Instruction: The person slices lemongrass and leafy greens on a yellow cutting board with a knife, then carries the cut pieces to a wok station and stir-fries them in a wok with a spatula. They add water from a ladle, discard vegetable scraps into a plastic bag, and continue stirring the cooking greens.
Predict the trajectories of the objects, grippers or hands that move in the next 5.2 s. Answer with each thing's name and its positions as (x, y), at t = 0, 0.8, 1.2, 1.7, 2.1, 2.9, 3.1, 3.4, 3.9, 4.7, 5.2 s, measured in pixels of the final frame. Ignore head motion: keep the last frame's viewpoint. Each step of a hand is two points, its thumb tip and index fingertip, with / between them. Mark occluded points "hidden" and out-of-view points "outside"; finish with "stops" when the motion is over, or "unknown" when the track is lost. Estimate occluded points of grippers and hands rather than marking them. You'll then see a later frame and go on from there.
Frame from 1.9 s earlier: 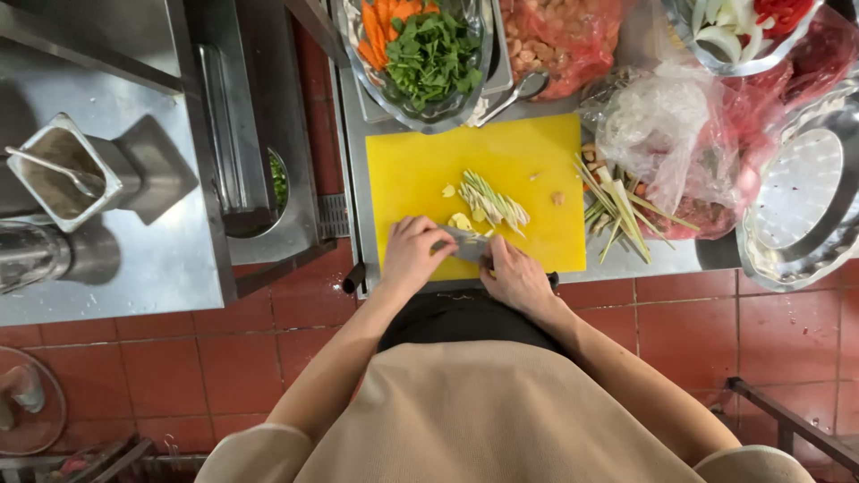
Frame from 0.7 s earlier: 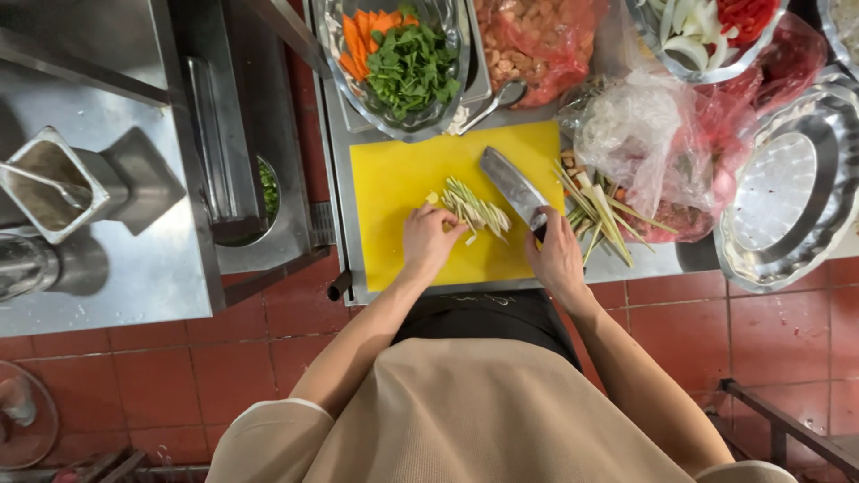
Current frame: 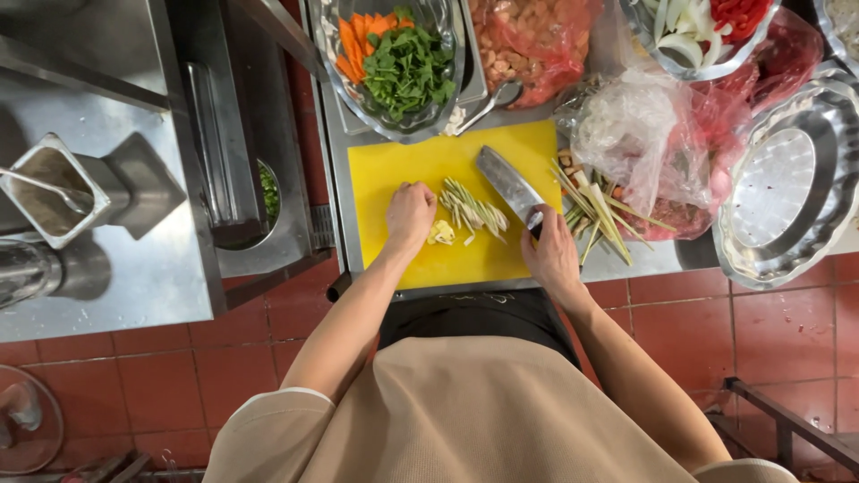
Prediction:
kitchen knife with black handle: (518, 196) (517, 195) (494, 211) (445, 227) (439, 221) (438, 220) (439, 218) (436, 220) (436, 219) (444, 214) (435, 217)
left hand: (432, 201)/(428, 199) (419, 246)/(414, 243) (441, 247)/(428, 233) (437, 240)/(439, 227) (431, 238)/(437, 231) (428, 243)/(437, 229) (428, 242)/(436, 227) (429, 241)/(438, 229) (432, 240)/(438, 229) (436, 245)/(447, 241) (431, 242)/(438, 237)
right hand: (526, 231)/(541, 207) (524, 232)/(538, 208) (511, 243)/(512, 232) (469, 260)/(469, 247) (465, 258)/(467, 247) (463, 254)/(466, 243) (462, 252)/(468, 246) (459, 254)/(464, 246) (463, 258)/(466, 248) (470, 253)/(470, 227) (458, 253)/(460, 240)

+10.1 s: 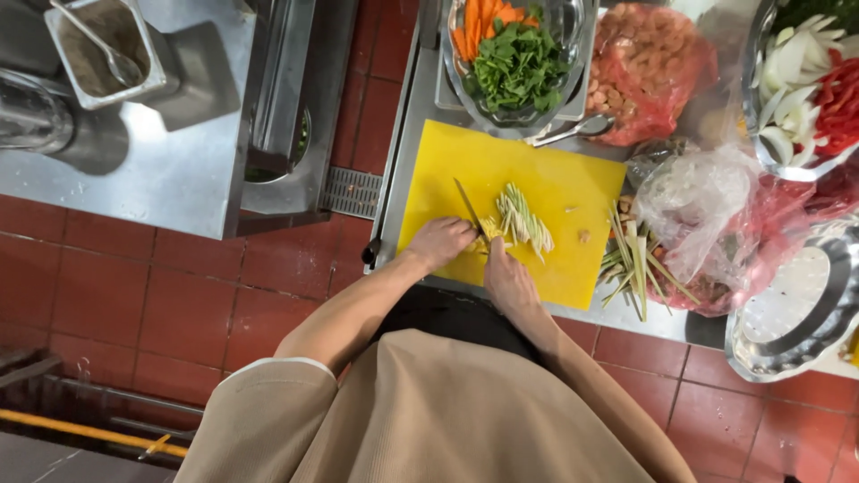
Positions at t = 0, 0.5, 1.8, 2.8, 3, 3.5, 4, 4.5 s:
right hand: (491, 261)/(498, 253) (490, 262)/(496, 251) (497, 258)/(501, 249) (499, 261)/(501, 255) (501, 259)/(504, 251) (498, 261)/(501, 252) (499, 260)/(501, 251) (493, 256)/(492, 234)

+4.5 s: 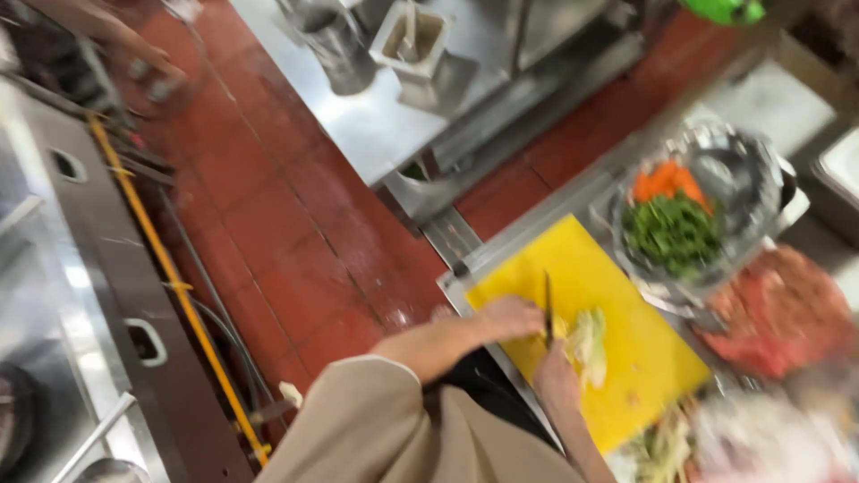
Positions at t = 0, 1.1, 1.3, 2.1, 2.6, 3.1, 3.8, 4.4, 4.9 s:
kitchen knife with black handle: (549, 315) (548, 320) (546, 319) (563, 332) (574, 357) (579, 396) (587, 400) (612, 396) (565, 390)
left hand: (530, 327)/(535, 331) (528, 327)/(537, 327) (527, 327)/(538, 326) (529, 326)/(532, 321) (548, 318)/(565, 307) (558, 376)/(595, 362) (561, 382)/(597, 373) (622, 377)/(631, 323) (607, 347)/(625, 319)
right hand: (547, 358)/(559, 341) (541, 356)/(551, 354) (542, 356)/(551, 353) (556, 369)/(569, 368) (572, 389)/(583, 387) (573, 423)/(590, 429) (585, 431)/(601, 434) (606, 426)/(597, 423) (573, 383)/(569, 380)

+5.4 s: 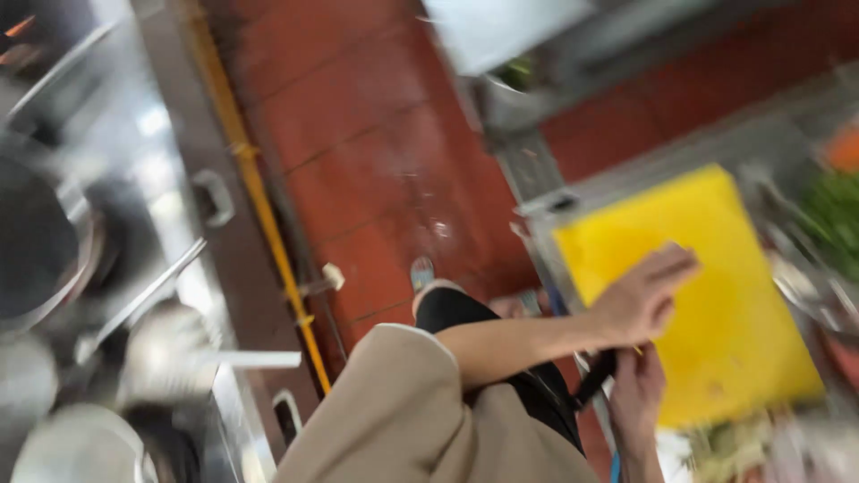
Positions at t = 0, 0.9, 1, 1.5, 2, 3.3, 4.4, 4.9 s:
kitchen knife with black handle: (611, 356) outside outside (64, 202) (621, 297) hidden hidden hidden
pile of sliced lemongrass: (427, 270) (76, 222) (14, 213) stops
long steel ladle: hidden (195, 262) (195, 262) (195, 262) (195, 262) (180, 274) (35, 281) (78, 268)
left hand: (668, 301)/(696, 268) outside outside outside unknown
right hand: (626, 344)/(620, 335) outside outside (91, 218)/(106, 222) (576, 324)/(608, 315) (153, 256)/(136, 250) outside unknown

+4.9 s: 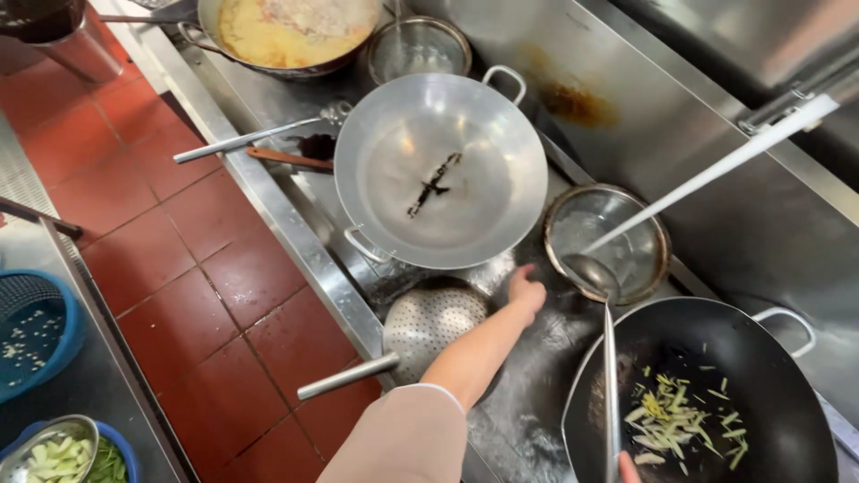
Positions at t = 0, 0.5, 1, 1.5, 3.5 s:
long steel ladle: (581, 368) (539, 400) (548, 395) (548, 395) (154, 69)
metal faucet handle: (807, 125) (807, 125) (807, 125) (785, 128) hidden
left hand: (531, 285)/(529, 265) (498, 335)/(505, 310) (309, 357)/(308, 346) (278, 394)/(293, 383) outside

